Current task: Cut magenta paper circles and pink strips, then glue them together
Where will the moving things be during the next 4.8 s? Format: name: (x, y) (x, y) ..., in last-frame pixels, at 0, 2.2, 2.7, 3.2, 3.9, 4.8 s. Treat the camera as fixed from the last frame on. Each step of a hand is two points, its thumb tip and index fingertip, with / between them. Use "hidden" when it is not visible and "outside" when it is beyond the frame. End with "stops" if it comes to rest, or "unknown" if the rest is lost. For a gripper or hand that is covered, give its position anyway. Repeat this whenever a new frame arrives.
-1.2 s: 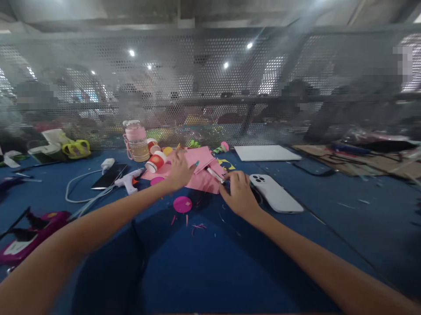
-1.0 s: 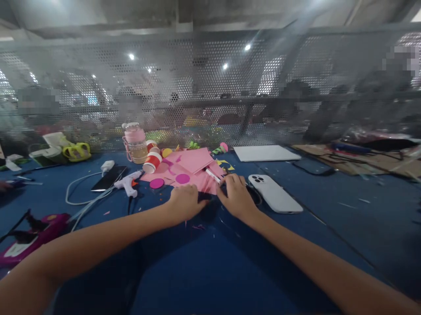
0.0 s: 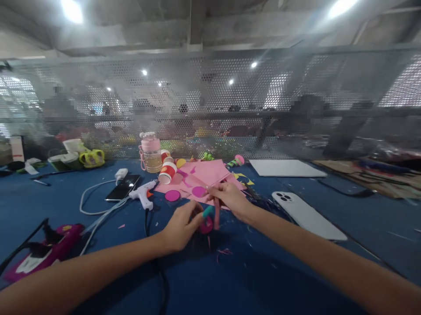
pink paper strips: (216, 214) (199, 223) (183, 234) (191, 238) (195, 241) (195, 242)
white hot glue gun: (143, 192) (140, 180) (244, 178) (250, 213) (248, 214) (246, 213)
left hand: (206, 211)/(203, 218) (207, 208)/(191, 200) (204, 203)/(192, 210) (212, 215)/(201, 222) (211, 219)/(206, 225) (211, 218)/(204, 227)
right hand: (201, 186)/(206, 198) (154, 170)/(157, 165) (234, 169)/(229, 183) (240, 219)/(236, 232) (241, 220)/(244, 239) (238, 220)/(243, 243)

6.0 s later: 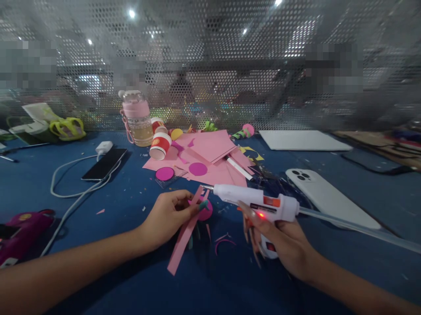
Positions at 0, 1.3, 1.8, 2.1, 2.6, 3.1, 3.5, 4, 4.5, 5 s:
pink paper strips: (185, 233) (150, 160) (120, 141) (124, 146) (168, 200) (180, 230) (180, 233) (183, 245) (184, 248) (184, 250)
white hot glue gun: (259, 205) (240, 190) (130, 170) (130, 168) stops
thin metal wire: hidden hidden hidden hidden hidden hidden hidden (238, 190) (220, 195) (222, 201)
left hand: (204, 203)/(199, 210) (157, 137)/(155, 143) (127, 119)/(121, 128) (137, 125)/(126, 134) (185, 167)/(174, 178) (200, 202)/(187, 210) (204, 203)/(188, 210) (211, 210)/(198, 217) (213, 214)/(204, 219) (210, 215)/(203, 219)
right hand: (247, 211)/(247, 235) (223, 205)/(223, 207) (124, 172)/(128, 171) unknown

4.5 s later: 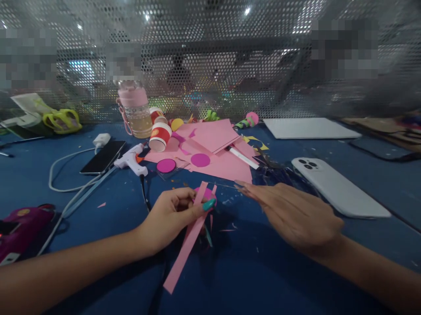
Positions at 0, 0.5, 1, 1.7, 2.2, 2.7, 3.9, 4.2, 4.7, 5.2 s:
thin metal wire: (226, 186) (227, 192) stops
left hand: (218, 206)/(208, 210) (215, 206)/(208, 211) (216, 206)/(207, 211) (214, 209)/(211, 188) (214, 209)/(212, 185) (213, 209)/(214, 186) (214, 209)/(214, 183) (215, 210)/(216, 185) (215, 209)/(218, 183) (177, 172)/(203, 170)
right hand: (258, 196)/(235, 190) (258, 204)/(237, 194) (257, 199)/(239, 199) (259, 201)/(237, 193) (261, 202)/(239, 192) (258, 198)/(242, 195) (256, 196)/(241, 195) (258, 196)/(242, 195) (260, 199)/(239, 195) (263, 196)/(245, 196)

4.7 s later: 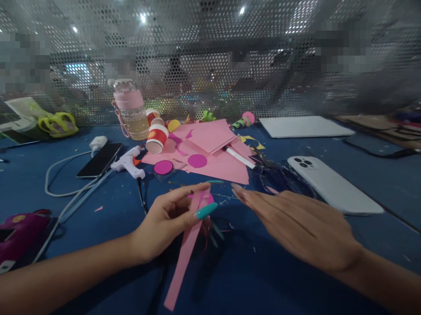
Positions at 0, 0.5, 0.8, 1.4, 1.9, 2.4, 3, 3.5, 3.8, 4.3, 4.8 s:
pink paper strips: (186, 248) (188, 239) (186, 239) (189, 228) (189, 227) (189, 227) (189, 237) (183, 258) (184, 258) (182, 257) (182, 255)
thin metal wire: (225, 196) (222, 195) (224, 194) (225, 192) (224, 192) (224, 193) (222, 206) (217, 215) (218, 215) (217, 211) hidden
left hand: (211, 210)/(214, 185) (172, 176)/(197, 173) (162, 181)/(178, 153) (159, 187)/(184, 158) (158, 187)/(184, 159) (165, 186)/(182, 163) (201, 184)/(188, 201) (199, 204)/(187, 216) (203, 209)/(185, 221) (205, 207)/(186, 219) (196, 202)/(184, 215)
right hand: (256, 200)/(235, 196) (258, 197)/(240, 198) (262, 198)/(234, 192) (260, 196)/(239, 193) (260, 198)/(240, 195) (261, 195)/(240, 195) (260, 211)/(235, 206) (251, 222)/(229, 213) (251, 222)/(231, 212) (245, 214)/(230, 207) (246, 211)/(230, 207)

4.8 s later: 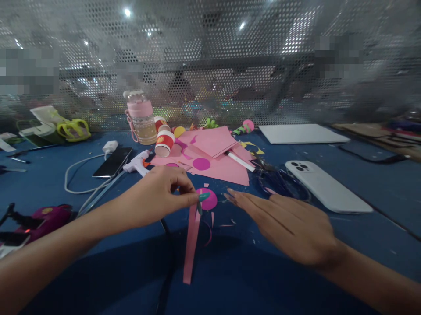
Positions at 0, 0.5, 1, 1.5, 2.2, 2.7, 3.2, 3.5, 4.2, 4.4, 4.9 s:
pink paper strips: (191, 238) (191, 238) (186, 235) (186, 231) (187, 230) (185, 231) (182, 230) (189, 229) (188, 224) (191, 212) (192, 211)
thin metal wire: hidden hidden hidden hidden hidden hidden hidden (217, 193) (217, 190) (222, 182) (222, 180)
left hand: (203, 195)/(192, 207) (199, 193)/(192, 203) (195, 184)/(191, 200) (179, 160)/(177, 171) (199, 185)/(195, 201) (194, 183)/(196, 197) (192, 183)/(194, 199) (198, 180)/(203, 194) (158, 143)/(162, 158) (179, 152)/(170, 168) (183, 160)/(175, 175)
right hand: (245, 203)/(232, 200) (250, 199)/(228, 197) (247, 202)/(228, 198) (250, 198)/(231, 197) (242, 193)/(232, 193) (247, 193)/(228, 196) (242, 198)/(227, 198) (240, 198)/(227, 198) (243, 194)/(231, 192) (244, 189)/(235, 185) (245, 187)/(235, 181)

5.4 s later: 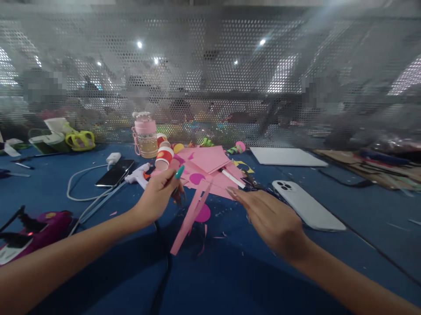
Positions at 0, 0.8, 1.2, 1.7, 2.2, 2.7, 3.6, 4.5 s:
pink paper strips: (191, 214) (174, 168) (162, 201) (165, 199) (171, 193) (175, 196) (184, 201) (176, 188)
thin metal wire: (219, 186) hidden hidden hidden hidden hidden (201, 184) (201, 179)
left hand: (188, 177)/(181, 189) (189, 175)/(189, 170) (181, 171)/(184, 166) (179, 171)/(181, 174) (179, 171)/(182, 176) (181, 174)/(183, 178) (186, 179)/(188, 183) (180, 167)/(177, 173)
right hand: (242, 198)/(228, 193) (208, 168)/(201, 169) (204, 177)/(196, 182) (202, 174)/(199, 183) (202, 179)/(200, 187) (208, 179)/(202, 183) (208, 179)/(212, 192) (216, 179)/(214, 185)

